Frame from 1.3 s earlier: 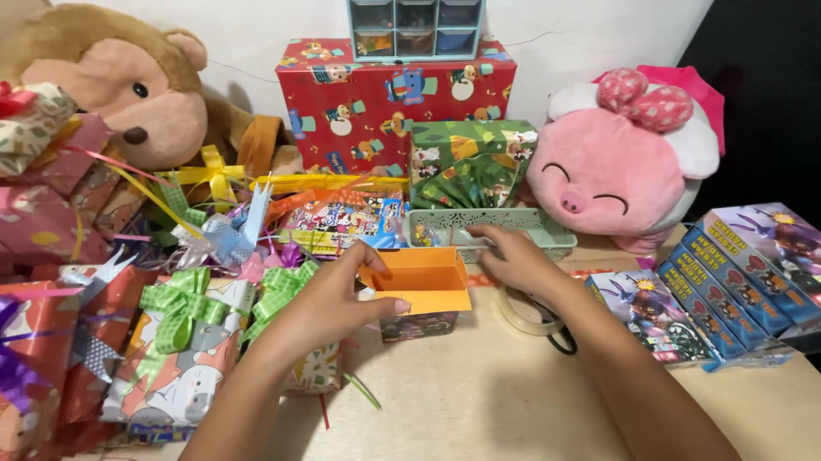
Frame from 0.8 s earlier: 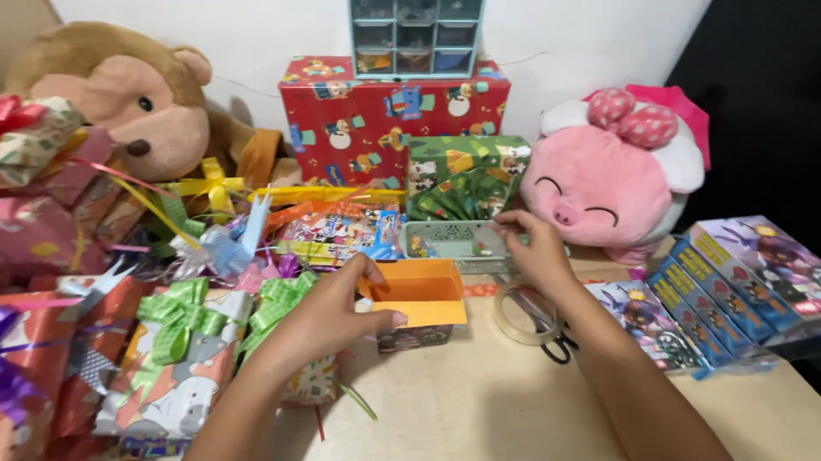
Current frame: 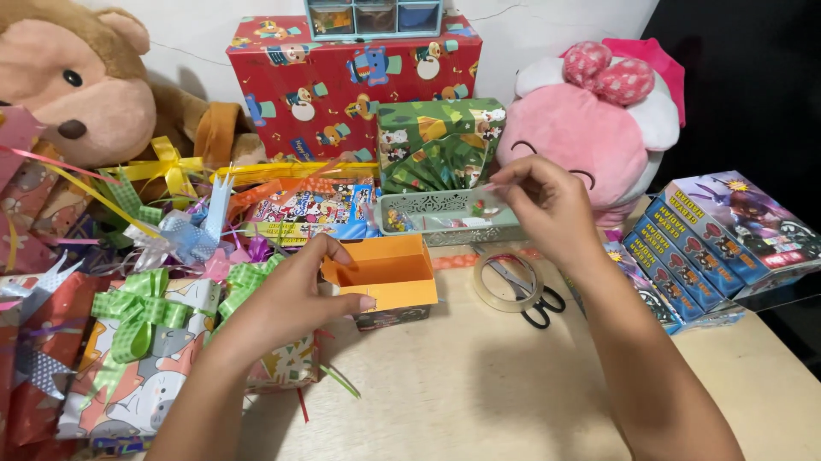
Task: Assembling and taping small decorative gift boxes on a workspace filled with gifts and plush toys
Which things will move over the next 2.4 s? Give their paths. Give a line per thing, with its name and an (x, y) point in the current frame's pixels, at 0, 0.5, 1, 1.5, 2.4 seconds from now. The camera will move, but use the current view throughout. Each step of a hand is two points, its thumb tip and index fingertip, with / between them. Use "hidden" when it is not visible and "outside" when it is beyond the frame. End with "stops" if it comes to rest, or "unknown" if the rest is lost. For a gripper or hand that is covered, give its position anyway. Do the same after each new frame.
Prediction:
small clear zip bag with colorful trinkets: (485, 204) (463, 229) (417, 251) (401, 275) (392, 255)
left hand: (361, 311)/(346, 275) (375, 310)/(358, 269) (389, 309)/(376, 263) (404, 298)/(403, 268) (395, 284)/(403, 259)
right hand: (498, 189)/(491, 179) (473, 236)/(472, 181) (439, 259)/(439, 199) (426, 262)/(423, 214) (423, 271)/(414, 216)

